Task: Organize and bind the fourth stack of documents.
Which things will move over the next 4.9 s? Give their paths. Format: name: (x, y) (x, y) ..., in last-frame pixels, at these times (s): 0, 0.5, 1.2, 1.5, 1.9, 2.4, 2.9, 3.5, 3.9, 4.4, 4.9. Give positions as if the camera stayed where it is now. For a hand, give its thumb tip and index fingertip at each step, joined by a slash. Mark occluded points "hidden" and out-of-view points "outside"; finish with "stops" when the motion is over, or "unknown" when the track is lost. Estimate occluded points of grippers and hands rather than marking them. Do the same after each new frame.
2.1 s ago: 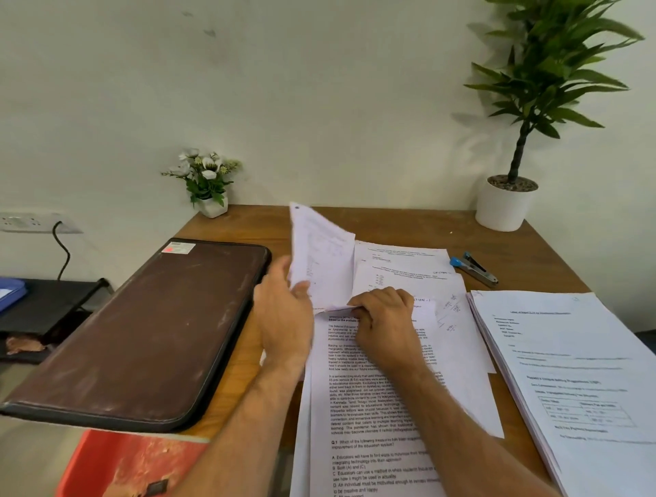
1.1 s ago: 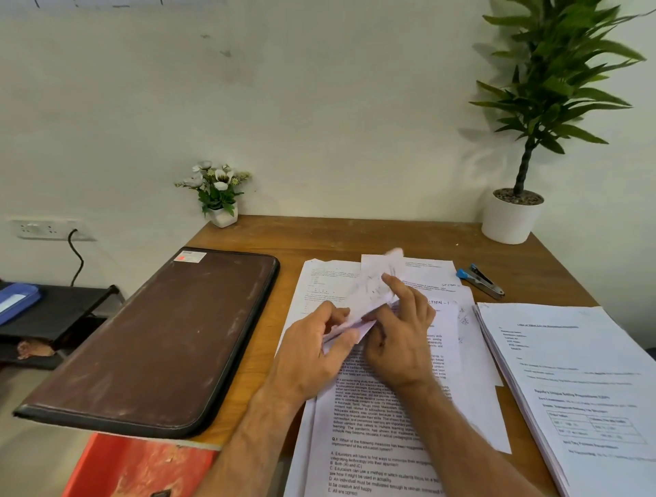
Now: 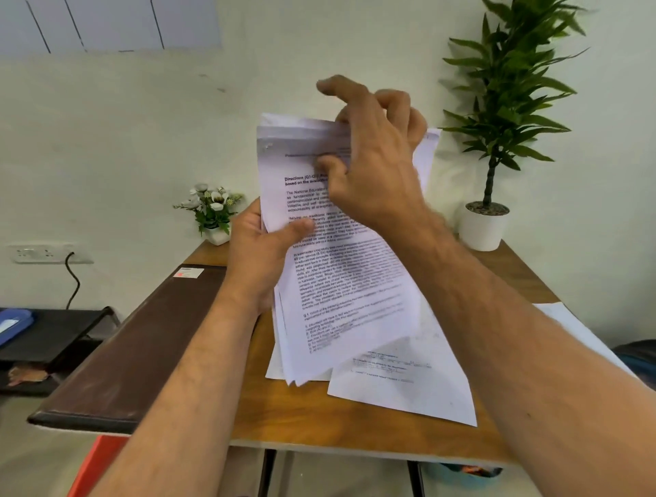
sheaf of densely printed pages: (343, 256) (375, 375) (367, 399) (367, 405) (365, 402) (362, 402) (363, 402) (337, 322) (313, 271) (356, 239) (380, 358)
loose printed question sheets: (277, 364) (277, 364) (319, 302) (313, 308) (313, 303) (311, 297) (318, 301) (288, 247) hidden hidden hidden
left hand: (312, 227)/(308, 201) (332, 334)/(334, 315) (308, 333)/(315, 314) (315, 325)/(292, 321) (313, 323)/(274, 315) (270, 321)/(273, 330) (291, 311)/(291, 314) (271, 293)/(280, 268) (264, 222)/(281, 223) (318, 200)/(318, 182) (342, 321)/(345, 309)
right hand: (328, 164)/(321, 92) (349, 291)/(353, 274) (371, 318)/(364, 316) (358, 323)/(346, 315) (359, 325)/(344, 318) (367, 331)/(350, 322) (367, 331)/(352, 322) (363, 254)/(348, 247) (337, 193)/(323, 191) (351, 125)/(339, 103) (404, 287)/(439, 248)

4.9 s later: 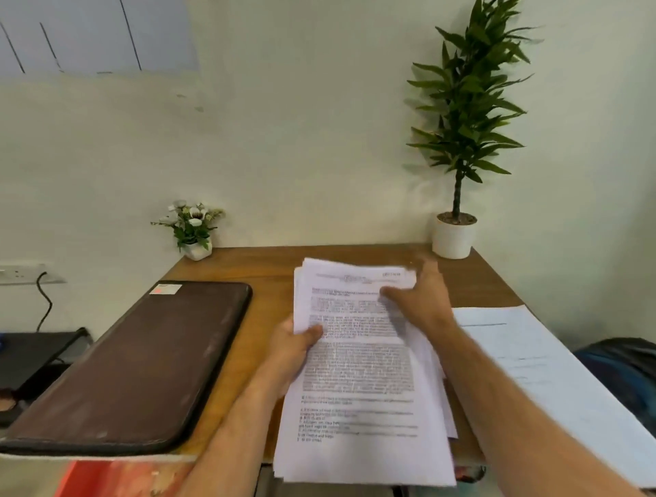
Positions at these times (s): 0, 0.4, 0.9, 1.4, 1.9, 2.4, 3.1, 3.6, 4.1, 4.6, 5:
sheaf of densely printed pages: (359, 364) (369, 380) (364, 379) (359, 345) (361, 346) (348, 359) (336, 377) (341, 373) (338, 298) (342, 290) (339, 283)
loose sheets with handwritten marks: (447, 410) (447, 410) (376, 286) (365, 245) hidden hidden hidden hidden hidden hidden hidden
left hand: (322, 329)/(325, 317) (335, 344)/(333, 340) (335, 348)/(328, 333) (323, 320)/(318, 299) (335, 315)/(333, 308) (323, 327)/(316, 314) (302, 353)/(293, 323) (299, 342)/(295, 332) (303, 288)/(296, 273) (305, 259)/(304, 249) (293, 213)/(299, 219)
right hand: (380, 295)/(412, 257) (382, 337)/(401, 305) (375, 339)/(385, 315) (375, 294)/(410, 282) (371, 316)/(404, 293) (361, 322)/(390, 304) (365, 343)/(398, 321) (370, 341)/(371, 338) (367, 296)/(366, 288) (370, 262)/(372, 255) (376, 225)/(374, 221)

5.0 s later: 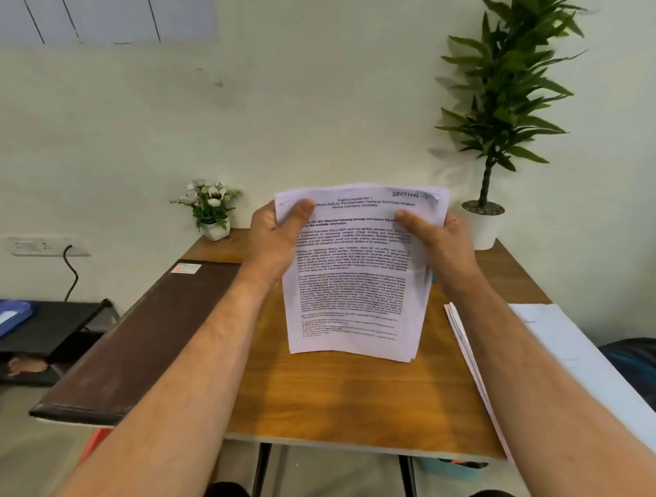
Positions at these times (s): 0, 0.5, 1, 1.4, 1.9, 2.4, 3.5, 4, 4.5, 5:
sheaf of densely printed pages: (357, 275) (357, 265) (359, 277) (356, 265) (363, 267) (357, 270) (367, 383) (373, 372) (379, 373) (378, 375)
blue and silver stapler: (453, 284) (453, 284) (453, 284) (453, 284) (453, 284) (453, 284) (453, 284) (453, 284) (441, 263) (426, 267)
left hand: (312, 200)/(318, 206) (321, 190)/(306, 185) (307, 196)/(308, 184) (306, 186)/(294, 177) (294, 191)/(308, 192) (290, 198)/(294, 195) (323, 304)/(330, 307) (331, 294)/(333, 294) stops
right hand: (399, 215)/(397, 211) (394, 196)/(396, 196) (390, 213)/(391, 211) (415, 176)/(395, 185) (436, 174)/(409, 179) (413, 185)/(392, 194) (394, 302)/(398, 312) (420, 283)/(432, 280) (433, 277)/(442, 266) (426, 284)/(435, 277)

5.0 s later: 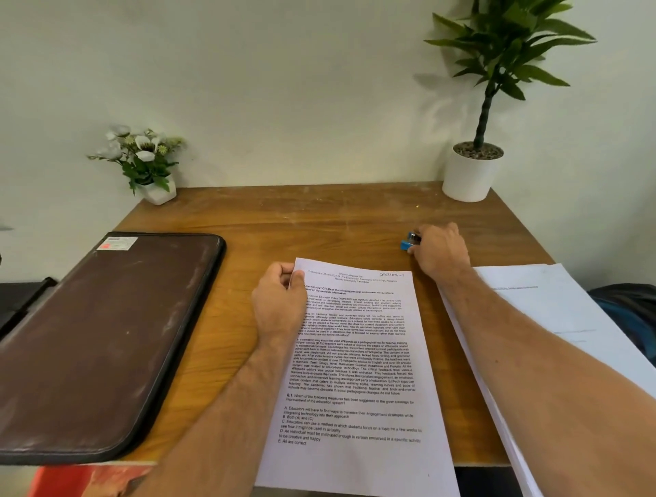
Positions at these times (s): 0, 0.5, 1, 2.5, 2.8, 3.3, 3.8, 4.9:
sheaf of densely printed pages: (356, 359) (361, 356) (366, 355) (366, 357) (360, 355) (353, 362) (350, 362) (360, 277)
blue and silver stapler: (415, 243) (326, 243) (302, 250) (313, 248) (379, 230) (396, 246) (419, 236) hidden
left hand: (296, 270)/(298, 268) (297, 263)/(295, 259) (294, 264)/(295, 262) (290, 270)/(287, 259) (287, 267)/(288, 259) (292, 268)/(294, 264) (292, 266)/(292, 262) (288, 201)/(288, 201)
right hand: (409, 245)/(420, 236) (331, 246)/(319, 230) (307, 257)/(300, 228) (314, 257)/(308, 234) (390, 235)/(383, 215) (399, 249)/(396, 227) (424, 241)/(424, 228) (425, 256)/(416, 262)

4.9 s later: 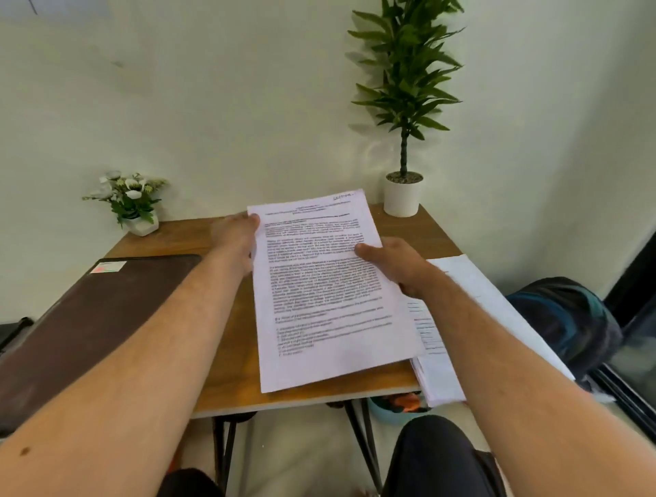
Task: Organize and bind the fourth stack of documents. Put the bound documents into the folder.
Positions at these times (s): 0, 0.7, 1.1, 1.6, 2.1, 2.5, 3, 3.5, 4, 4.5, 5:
sheaf of densely printed pages: (323, 282) (455, 327) (453, 328) (442, 331) (387, 327) (386, 327) (397, 316) stops
thick stack of white documents: (477, 318) (477, 318) (477, 318) (517, 374) (390, 339) (388, 336) (394, 326) stops
brown zippered folder: (87, 328) (87, 328) (87, 328) (87, 328) (87, 328) (87, 328) (87, 328) (95, 334) (156, 334) (221, 334) (259, 331)
left hand: (258, 216)/(258, 216) (389, 305)/(390, 301) (391, 297)/(389, 295) (391, 314)/(392, 293) (328, 302)/(327, 294) (312, 306)/(315, 299) (153, 306)/(157, 295) (97, 324)/(31, 330) (155, 319)/(98, 333) (213, 325)/(151, 332) (228, 308)/(192, 327)
right hand: (357, 248)/(353, 254) (480, 291)/(495, 274) (480, 293)/(496, 281) (471, 302)/(489, 312) (422, 300)/(434, 307) (394, 293)/(397, 279) (213, 334)/(223, 320) (139, 346)/(167, 333) (221, 332)/(225, 332) (285, 319)/(287, 316) (327, 326)/(329, 315)

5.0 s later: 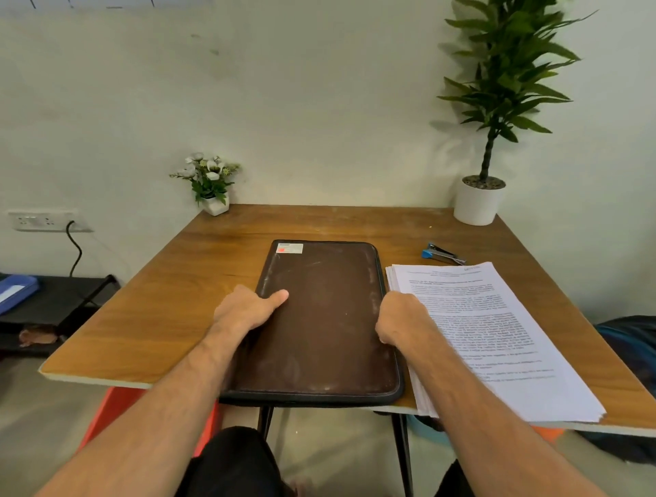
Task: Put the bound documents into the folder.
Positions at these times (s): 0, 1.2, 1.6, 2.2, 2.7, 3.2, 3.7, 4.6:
brown zippered folder: (318, 316) (296, 306) (297, 303) (304, 314) (309, 314) (307, 310) (300, 299) (298, 321)
left hand: (287, 290)/(252, 304) (265, 240)/(259, 239) (259, 237)/(255, 239) (260, 241)/(259, 242) (298, 243)/(283, 234) (291, 239)/(273, 229) (294, 315)/(283, 280) (294, 330)/(274, 296)
right hand: (382, 321)/(384, 311) (269, 239)/(261, 242) (286, 236)/(280, 239) (358, 240)/(353, 248) (362, 246)/(360, 253) (369, 286)/(373, 282) (374, 296)/(376, 295) (290, 406)/(283, 408)

